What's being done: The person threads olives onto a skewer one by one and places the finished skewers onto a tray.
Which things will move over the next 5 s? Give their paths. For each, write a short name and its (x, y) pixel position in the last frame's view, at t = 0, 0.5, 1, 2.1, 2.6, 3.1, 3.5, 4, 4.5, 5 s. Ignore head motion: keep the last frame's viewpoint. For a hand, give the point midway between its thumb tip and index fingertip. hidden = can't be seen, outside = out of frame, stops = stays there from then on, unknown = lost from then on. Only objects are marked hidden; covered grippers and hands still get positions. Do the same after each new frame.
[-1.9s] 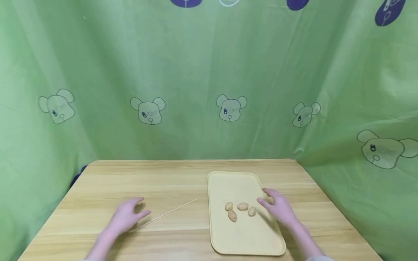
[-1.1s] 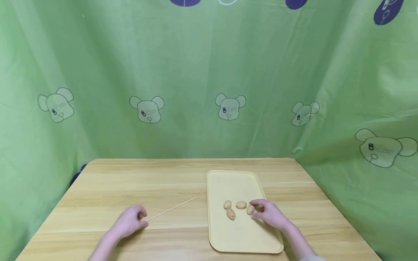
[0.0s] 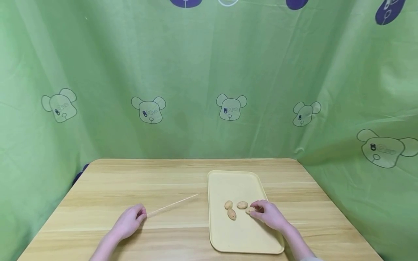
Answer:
thin wooden skewer: (165, 208) (169, 203) (176, 203) (187, 207) (189, 207) (190, 207) (193, 209) (197, 208) (200, 207) (203, 206)
tan olive: (250, 210) (250, 208) (245, 204) (232, 202) stops
left hand: (158, 215) (161, 210) (169, 209) (175, 210) (177, 209) (178, 210) (180, 210) (184, 210) (186, 209) (189, 209)
right hand: (259, 208) (258, 207) (254, 203) (241, 202) stops

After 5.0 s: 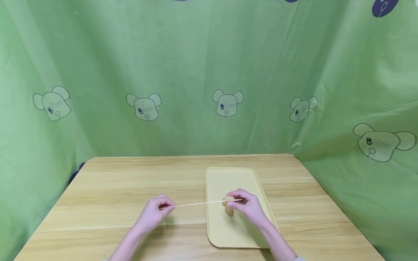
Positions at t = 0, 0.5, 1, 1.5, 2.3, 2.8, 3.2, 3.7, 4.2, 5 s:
tan olive: (229, 199) (229, 196) (228, 196) (224, 197) (225, 198) (222, 197) (219, 196) (217, 197) (214, 198) (209, 199)
left hand: (187, 206) (188, 204) (187, 203) (186, 203) (188, 200) (188, 201) (188, 200) (189, 201) (191, 201) (194, 202)
right hand: (238, 198) (240, 195) (239, 195) (235, 196) (236, 197) (233, 197) (230, 195) (227, 196) (225, 197) (220, 197)

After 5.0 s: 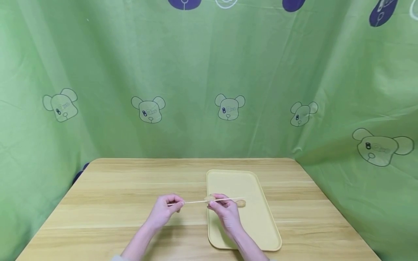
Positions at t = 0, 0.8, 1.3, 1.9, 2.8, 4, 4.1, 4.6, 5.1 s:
tan olive: (210, 199) (204, 201) (203, 203) (204, 204) (202, 204) (198, 201) (197, 201) (191, 200) (190, 202)
left hand: (196, 202) (195, 203) (195, 204) (195, 205) (196, 205) (192, 202) (190, 202) (186, 204) (184, 204)
right hand: (220, 198) (215, 200) (213, 202) (214, 203) (212, 203) (231, 197) (237, 194) (254, 189) (255, 196)

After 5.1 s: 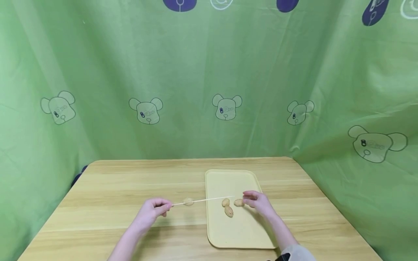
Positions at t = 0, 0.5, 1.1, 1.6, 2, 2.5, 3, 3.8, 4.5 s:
tan olive: (239, 202) (239, 202) (239, 202) (239, 201) (237, 198) (234, 197) (235, 199) (233, 200) (233, 194)

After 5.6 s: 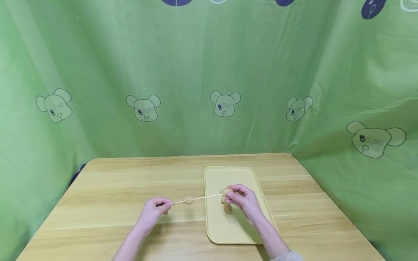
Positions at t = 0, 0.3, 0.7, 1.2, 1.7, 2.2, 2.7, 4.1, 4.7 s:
tan olive: (226, 191) (226, 191) (227, 188) (224, 190) (222, 191) (219, 190) (217, 192) (210, 193) (208, 195)
right hand: (237, 190) (237, 189) (240, 188) (237, 190) (234, 190) (232, 189) (229, 190) (222, 192) (220, 194)

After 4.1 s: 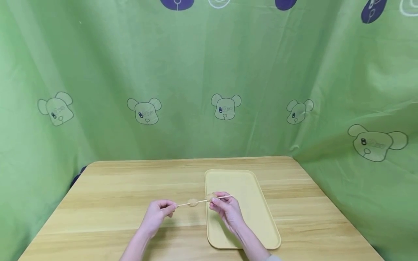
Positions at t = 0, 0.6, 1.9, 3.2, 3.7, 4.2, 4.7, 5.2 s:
right hand: (223, 196) (220, 197) (218, 197) (243, 198) (240, 204) (238, 208) (235, 214) (235, 212)

